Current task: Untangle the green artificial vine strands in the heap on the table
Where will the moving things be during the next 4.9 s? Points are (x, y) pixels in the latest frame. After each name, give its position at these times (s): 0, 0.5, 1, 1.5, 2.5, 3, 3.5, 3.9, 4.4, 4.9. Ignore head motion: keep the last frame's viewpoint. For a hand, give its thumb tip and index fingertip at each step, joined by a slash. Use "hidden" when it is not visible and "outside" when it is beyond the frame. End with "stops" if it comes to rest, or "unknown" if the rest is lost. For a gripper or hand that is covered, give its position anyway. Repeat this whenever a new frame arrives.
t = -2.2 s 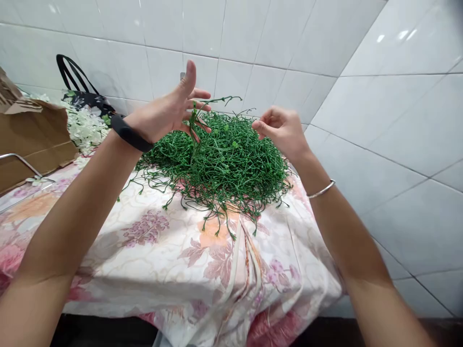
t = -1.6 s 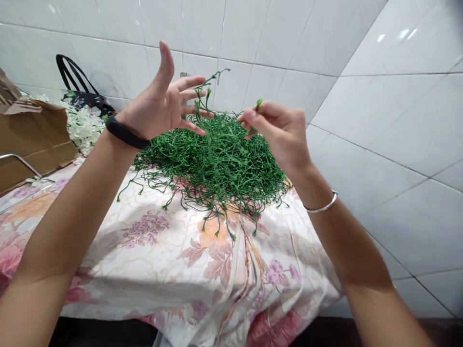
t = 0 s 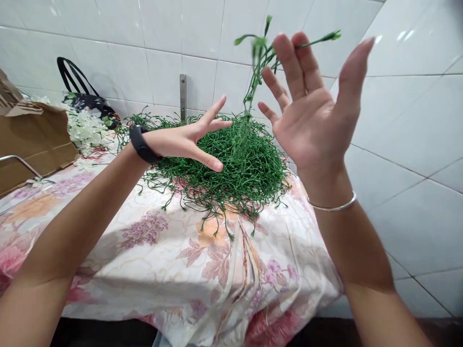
green artificial vine sprig: (259, 67) (247, 92) (216, 91) (190, 135) (244, 127) (214, 178) (214, 154) (224, 153) (222, 166) (187, 192)
left hand: (216, 168)/(232, 99) (225, 149)/(238, 135) (203, 139)/(207, 123) (223, 147)/(225, 136) (198, 74)/(201, 72) (254, 139)/(261, 107) (245, 116)/(259, 101) (242, 126)/(258, 120) (245, 120)/(256, 116) (248, 129)/(236, 146)
right hand: (359, 52)/(292, 40) (361, 38)/(290, 26) (288, 87)/(277, 98) (234, 140)/(229, 127) (259, 112)/(249, 110) (259, 117)/(247, 115) (264, 119)/(247, 108) (255, 121)/(242, 116) (265, 111)/(243, 101) (250, 127)/(240, 139)

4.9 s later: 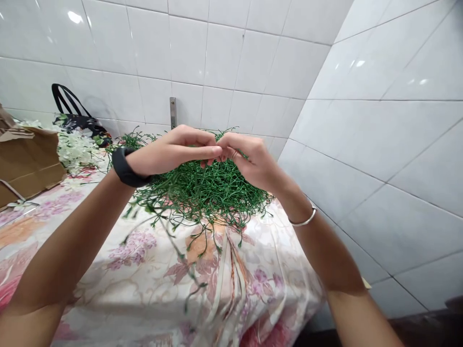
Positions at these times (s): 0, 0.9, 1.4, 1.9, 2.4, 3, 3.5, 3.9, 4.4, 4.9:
green artificial vine sprig: (170, 207) (172, 201) (196, 189) (180, 192) (191, 177) (192, 165) (157, 189) (164, 190) (179, 184) (188, 169)
left hand: (221, 151)/(214, 165) (202, 140)/(202, 149) (209, 136)/(222, 129) (213, 140)/(225, 105) (214, 144)/(209, 137) (202, 139)/(215, 146) (207, 146)/(208, 149) (208, 167)/(205, 169) (207, 146)/(194, 168) (217, 135)/(222, 144)
right hand: (224, 148)/(217, 158) (224, 152)/(217, 153) (214, 148)/(214, 150) (220, 145)/(214, 145) (222, 140)/(219, 144) (218, 146)/(217, 146) (220, 146)/(215, 145) (217, 157)/(208, 163) (220, 156)/(217, 159) (234, 129)/(236, 143)

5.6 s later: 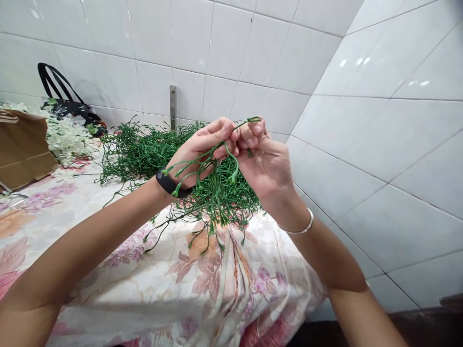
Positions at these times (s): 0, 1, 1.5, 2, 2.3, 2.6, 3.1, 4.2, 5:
green artificial vine sprig: (206, 164) (213, 169) hidden (200, 209) (203, 210) (202, 220) (203, 221) (202, 224) (202, 227)
right hand: (248, 129)/(256, 135) (247, 134)/(257, 138) (355, 66)/(319, 75) (232, 176)/(223, 164) (224, 199)/(220, 202) (214, 209)/(215, 202) (213, 214)/(211, 204) (213, 211)/(212, 210) (211, 225)/(214, 220)

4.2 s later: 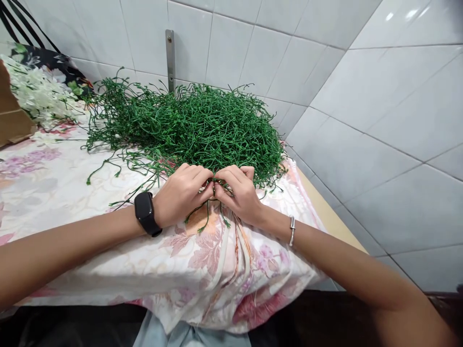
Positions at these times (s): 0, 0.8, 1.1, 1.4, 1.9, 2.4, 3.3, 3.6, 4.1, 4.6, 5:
left hand: (213, 184)/(212, 182) (210, 197)/(210, 197) (210, 198)/(205, 202) (213, 194)/(209, 192) (212, 187)/(206, 185) (211, 187)/(204, 189) (208, 184)/(216, 164) (205, 183)/(213, 165) (211, 187)/(212, 187) (211, 186)/(212, 187) (206, 183)/(203, 188)
right hand: (216, 184)/(215, 183) (214, 200)/(217, 194) (216, 197)/(220, 198) (215, 192)/(216, 194) (213, 186)/(218, 188) (212, 187)/(220, 193) (215, 186)/(214, 175) (215, 185)/(210, 177) (216, 187)/(212, 182) (212, 187)/(214, 185) (216, 182)/(211, 180)

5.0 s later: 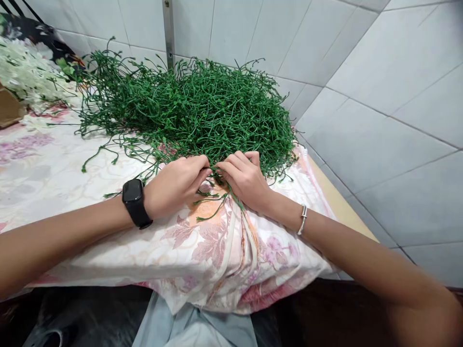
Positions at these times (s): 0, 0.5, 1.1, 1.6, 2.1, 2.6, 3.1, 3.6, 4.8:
green artificial vine sprig: (206, 186) (201, 193) (177, 186) (200, 183) (204, 187) (203, 186) (204, 188) (203, 189) (202, 191)
left hand: (210, 171)/(208, 176) (216, 176)/(207, 191) (219, 193)/(208, 207) (201, 167)/(209, 155) (213, 174)/(217, 152) (217, 180)/(210, 175) (213, 178)/(207, 177) (209, 182)/(200, 187) (217, 173)/(211, 185)
right hand: (221, 170)/(216, 168) (219, 172)/(227, 180) (231, 156)/(235, 175) (236, 149)/(232, 152) (218, 172)/(217, 171) (220, 176)/(222, 178) (218, 175)/(215, 172) (217, 176)/(220, 180) (223, 167)/(230, 179)

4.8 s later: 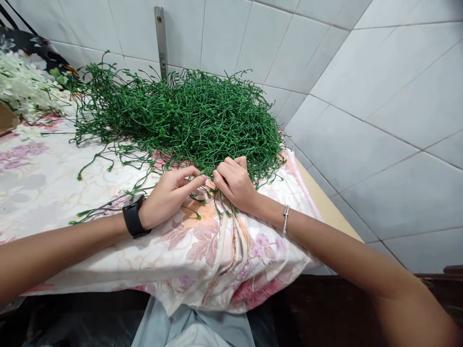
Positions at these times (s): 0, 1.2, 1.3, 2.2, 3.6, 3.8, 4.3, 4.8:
green artificial vine sprig: (195, 195) (191, 197) (191, 198) (187, 197) (191, 190) (190, 191) (197, 181) (192, 179)
left hand: (208, 178)/(203, 188) (205, 180)/(191, 194) (204, 178)/(188, 192) (210, 178)/(201, 176) (200, 165)/(215, 159) (200, 170)/(218, 162) (203, 174)/(197, 172) (197, 175)/(193, 166)
right hand: (214, 171)/(222, 182) (214, 172)/(222, 182) (214, 171)/(222, 182) (219, 159)/(215, 167) (205, 191)/(209, 192) (201, 199)/(200, 197) (217, 172)/(214, 172) (217, 176)/(214, 179)

